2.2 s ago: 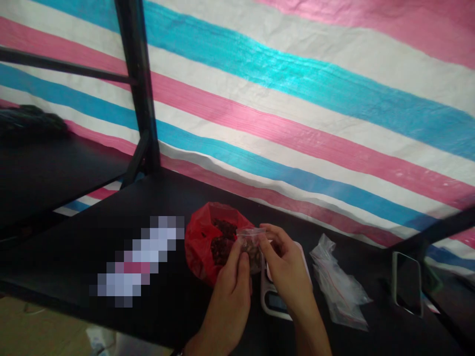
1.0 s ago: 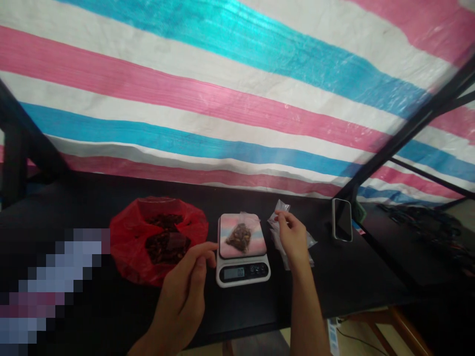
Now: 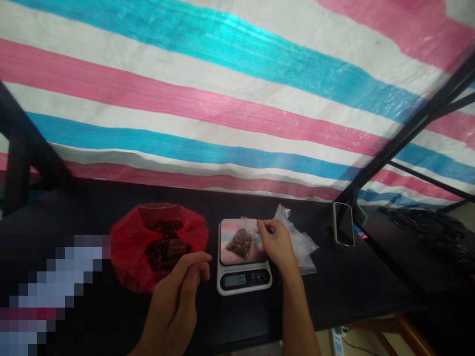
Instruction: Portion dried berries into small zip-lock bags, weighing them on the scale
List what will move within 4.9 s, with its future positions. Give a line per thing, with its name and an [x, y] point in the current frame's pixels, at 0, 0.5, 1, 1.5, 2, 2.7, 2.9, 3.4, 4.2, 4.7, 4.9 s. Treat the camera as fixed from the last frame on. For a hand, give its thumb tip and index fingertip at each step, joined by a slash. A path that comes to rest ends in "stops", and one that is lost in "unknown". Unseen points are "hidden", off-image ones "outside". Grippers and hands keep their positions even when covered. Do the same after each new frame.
small clear zip-lock bag: [242, 241] [201, 261] [195, 256] [196, 256] [196, 254] [192, 256] [195, 256] [208, 258] [219, 259] [228, 265] [257, 248]
left hand: [194, 264]/[205, 265] [205, 247]/[208, 246] [193, 243]/[200, 242] [195, 241]/[202, 243] [194, 241]/[198, 243] [187, 246]/[189, 245] [192, 247]/[196, 248] [202, 243]/[202, 249] [217, 247]/[217, 252] [225, 255]/[229, 258] [214, 253]/[222, 241]
right hand: [258, 220]/[256, 227] [215, 234]/[215, 245] [207, 237]/[208, 243] [203, 237]/[202, 240] [201, 238]/[197, 242] [195, 245]/[195, 252] [198, 245]/[198, 250] [205, 245]/[208, 248] [217, 247]/[221, 248] [226, 256]/[234, 256] [267, 227]/[268, 231]

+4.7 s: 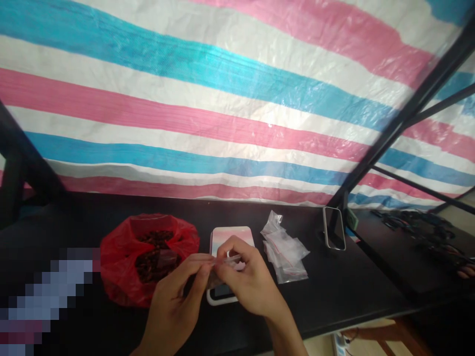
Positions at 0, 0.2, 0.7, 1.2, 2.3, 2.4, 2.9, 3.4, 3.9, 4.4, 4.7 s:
small clear zip-lock bag: [216, 273] [245, 255] [277, 249] [251, 215] [224, 221] stops
small clear zip-lock bag: hidden hidden hidden hidden [270, 235] [230, 248] [211, 272] [108, 278] [129, 314] [113, 306] [116, 299]
left hand: [212, 264]/[218, 266] [202, 262]/[211, 250] [179, 267]/[195, 269] [150, 273]/[168, 276] [168, 275]/[173, 264] [202, 282]/[186, 248] [217, 281]/[212, 249] [123, 268]/[121, 255] [139, 297]/[145, 285] [118, 281]/[137, 271] [129, 291]/[120, 274]
right hand: [212, 264]/[220, 264] [253, 234]/[255, 238] [268, 241]/[268, 241] [264, 207]/[259, 212] [270, 226]/[271, 224] [230, 241]/[235, 236] [218, 260]/[209, 259] [167, 251]/[160, 251] [169, 259]/[165, 254] [164, 267]/[159, 268] [162, 256]/[161, 256]

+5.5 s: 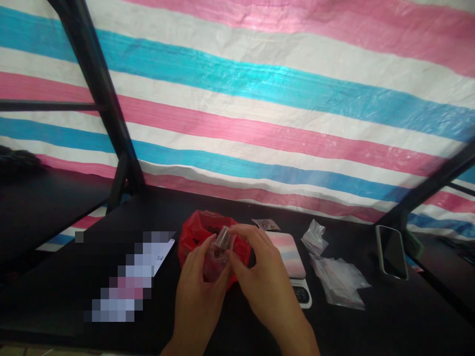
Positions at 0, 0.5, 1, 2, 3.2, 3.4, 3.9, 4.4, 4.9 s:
small clear zip-lock bag: [215, 263] [197, 267] [189, 270] [213, 265] [204, 280] [203, 282] [233, 297] [228, 289] [217, 292]
small clear plastic scoop cup: [224, 238] [229, 237] [218, 250] [228, 241] [237, 251] [238, 246] [252, 246] [240, 258] [231, 252]
left hand: [228, 256]/[215, 238] [210, 259]/[194, 245] [201, 260]/[191, 251] [225, 260]/[214, 242] [213, 274]/[207, 260] [214, 277]/[209, 261] [240, 293]/[239, 273] [241, 284]/[237, 271] [226, 289]/[221, 273]
right hand: [233, 252]/[223, 234] [231, 243]/[228, 231] [219, 253]/[214, 246] [235, 247]/[232, 236] [241, 253]/[232, 248] [241, 250]/[232, 245] [252, 252]/[245, 249] [242, 264]/[234, 256] [232, 259]/[230, 255]

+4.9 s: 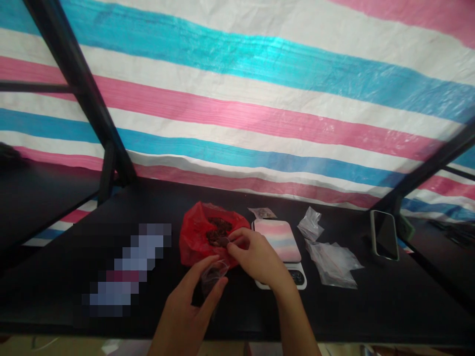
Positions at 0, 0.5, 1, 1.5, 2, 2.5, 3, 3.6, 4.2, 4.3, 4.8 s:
small clear zip-lock bag: [213, 278] [201, 259] [212, 248] [199, 246] [192, 262] [185, 257] [190, 255] [217, 247] [199, 259] [204, 263] [193, 271]
small clear plastic scoop cup: [226, 240] [226, 230] [224, 226] [232, 217] [229, 231] [217, 242] [219, 236] [225, 226] [225, 247] [226, 247] [221, 253]
left hand: [221, 275]/[217, 260] [213, 259]/[199, 238] [224, 245]/[209, 227] [211, 238]/[200, 227] [202, 255]/[202, 246] [195, 244]/[195, 240] [204, 249]/[189, 232] [226, 243]/[215, 224] [212, 253]/[204, 239] [214, 258]/[209, 246] [203, 255]/[197, 247]
right hand: [228, 246]/[226, 243] [231, 228]/[230, 227] [232, 237]/[225, 221] [237, 227]/[232, 214] [231, 236]/[226, 228] [215, 249]/[209, 244] [224, 235]/[224, 231] [235, 237]/[225, 222] [229, 251]/[219, 243] [229, 250]/[221, 241] [218, 259]/[212, 256]

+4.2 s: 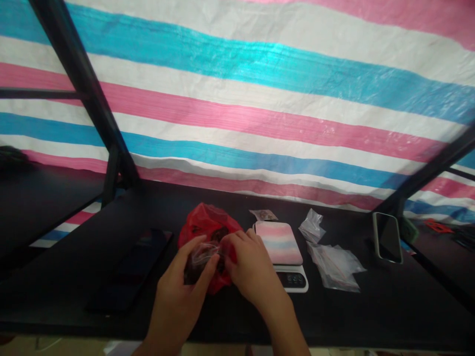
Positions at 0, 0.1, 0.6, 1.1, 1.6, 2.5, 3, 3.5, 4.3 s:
small clear zip-lock bag: [201, 261] [205, 265] [196, 273] [185, 261] [189, 256] [211, 255] [189, 251] [221, 257] [261, 251]
small clear plastic scoop cup: [226, 249] [228, 249] [223, 255] [224, 239] [224, 238] [226, 232] [224, 247] hidden hidden
left hand: [214, 255]/[206, 241] [216, 260]/[211, 248] [204, 257]/[198, 249] [197, 252]/[189, 242] [195, 238]/[187, 234] [225, 250]/[212, 232] [187, 237]/[184, 221] [208, 240]/[209, 216] [263, 246]/[259, 242]
right hand: [230, 253]/[221, 245] [231, 252]/[222, 243] [219, 261]/[213, 258] [227, 238]/[223, 235] [229, 237]/[226, 235] [233, 236]/[230, 226] [226, 241]/[224, 238] [225, 247]/[225, 245] [275, 232]/[273, 237]

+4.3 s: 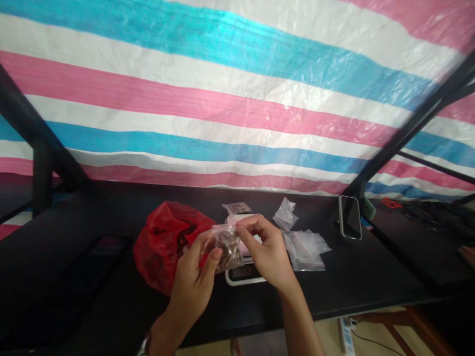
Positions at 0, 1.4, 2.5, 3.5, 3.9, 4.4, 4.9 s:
small clear zip-lock bag: [226, 247] [249, 232] [250, 232] [196, 235] [176, 254] stops
red plastic bag of dried berries: [174, 246] [174, 246] [174, 246] [164, 251] [154, 245] stops
left hand: [223, 243]/[224, 239] [251, 312]/[272, 317] unknown
right hand: [236, 227]/[236, 232] [274, 206]/[267, 208] [264, 216]/[263, 219] [202, 207]/[201, 210] [179, 221]/[176, 223] [187, 220]/[189, 223] [183, 223]/[172, 232]

